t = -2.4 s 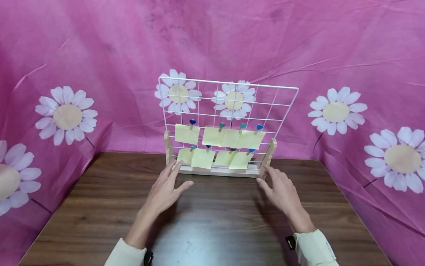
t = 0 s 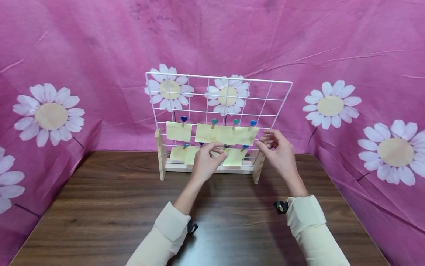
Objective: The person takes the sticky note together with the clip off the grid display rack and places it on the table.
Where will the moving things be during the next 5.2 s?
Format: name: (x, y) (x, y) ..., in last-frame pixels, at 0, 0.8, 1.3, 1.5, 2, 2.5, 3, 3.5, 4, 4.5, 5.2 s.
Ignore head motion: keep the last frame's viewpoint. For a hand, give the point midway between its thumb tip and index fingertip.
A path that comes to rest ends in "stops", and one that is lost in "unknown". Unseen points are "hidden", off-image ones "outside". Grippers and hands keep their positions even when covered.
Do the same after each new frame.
left hand: (230, 150) (236, 141) (238, 141) (240, 142) (241, 141) (244, 142) (245, 142) (243, 143) (242, 141) (240, 139) (238, 142)
right hand: (265, 137) (258, 122) (256, 120) (256, 120) (256, 120) (256, 121) (256, 120) (256, 120) (257, 120) (257, 121) (262, 120)

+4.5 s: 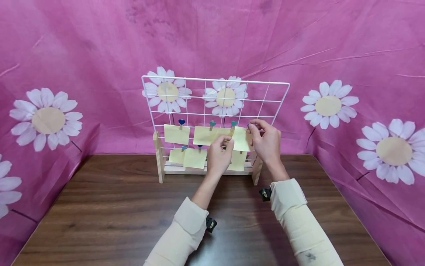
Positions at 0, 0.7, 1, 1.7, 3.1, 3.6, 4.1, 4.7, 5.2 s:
yellow sticky note: (243, 140) (242, 142) (237, 144) (221, 149) (182, 160) (172, 165) (160, 169) (147, 174) (143, 178)
blue heart clip: (249, 129) (252, 128) (256, 129) (259, 140) (263, 165) (265, 169) (265, 173) (267, 177) (266, 185)
left hand: (238, 140) (236, 144) (231, 146) (214, 151) (174, 165) (163, 168) (149, 171) (136, 177) (133, 183)
right hand: (255, 123) (260, 121) (264, 123) (268, 134) (272, 164) (274, 168) (275, 172) (277, 177) (276, 186)

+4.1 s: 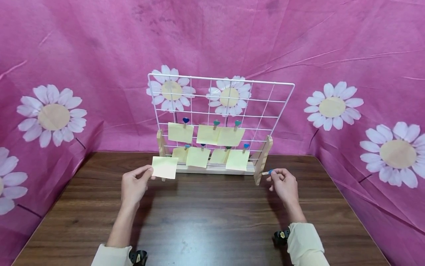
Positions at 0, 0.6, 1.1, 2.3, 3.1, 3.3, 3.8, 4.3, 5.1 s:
yellow sticky note: (164, 168) (151, 172) (147, 176) (143, 181) stops
blue heart clip: (268, 173) (269, 177) (268, 185) stops
left hand: (153, 169) (139, 175) (137, 180) (133, 189) (143, 174) (149, 171) (178, 167) (192, 159) (208, 154)
right hand: (278, 173) (279, 178) (278, 186) (279, 188) (278, 177) (276, 174) (267, 162) (259, 152) (251, 142)

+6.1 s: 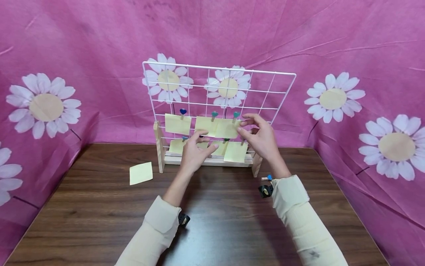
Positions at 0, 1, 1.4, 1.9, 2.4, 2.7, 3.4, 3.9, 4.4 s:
yellow sticky note: (228, 129) (228, 129) (226, 129) (226, 129) (224, 131) (223, 132) (221, 132) (213, 133) (199, 135)
teal heart clip: (236, 117) (236, 116) (236, 119) (237, 121) (237, 124) (237, 125) (238, 127) (242, 128) (244, 139)
left hand: (217, 138) (224, 138) (225, 137) (226, 136) (221, 135) (219, 136) (214, 138) (205, 139) (193, 143)
right hand: (244, 122) (237, 116) (238, 117) (239, 118) (240, 119) (241, 121) (245, 120) (248, 127) (254, 137)

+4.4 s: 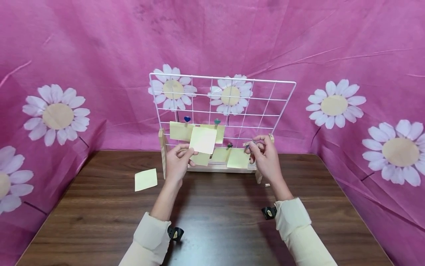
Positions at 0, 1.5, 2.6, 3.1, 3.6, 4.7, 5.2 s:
yellow sticky note: (203, 140) (162, 156) (150, 170) (152, 173) stops
teal heart clip: (247, 144) (264, 173) (267, 181) (267, 185) stops
left hand: (196, 149) (155, 169) (143, 181) (145, 184) (145, 184) (149, 187) (149, 188)
right hand: (256, 142) (274, 172) (278, 180) (277, 185) (276, 186) (276, 189) (276, 190)

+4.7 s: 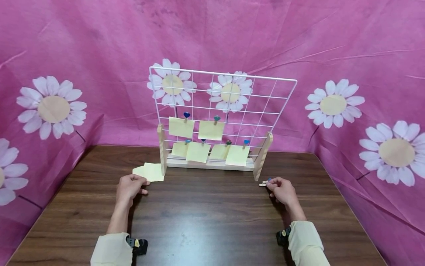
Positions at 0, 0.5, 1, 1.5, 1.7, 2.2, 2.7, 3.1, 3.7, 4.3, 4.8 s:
left hand: (147, 183) (147, 184) (150, 180) (158, 177) (162, 175) (171, 171) (183, 161) (187, 158) (193, 153) (199, 147) (202, 142)
right hand: (274, 187) (273, 188) (273, 186) (270, 181) (269, 179) (267, 167) (259, 159) (253, 153) (243, 142) (234, 132) (227, 126)

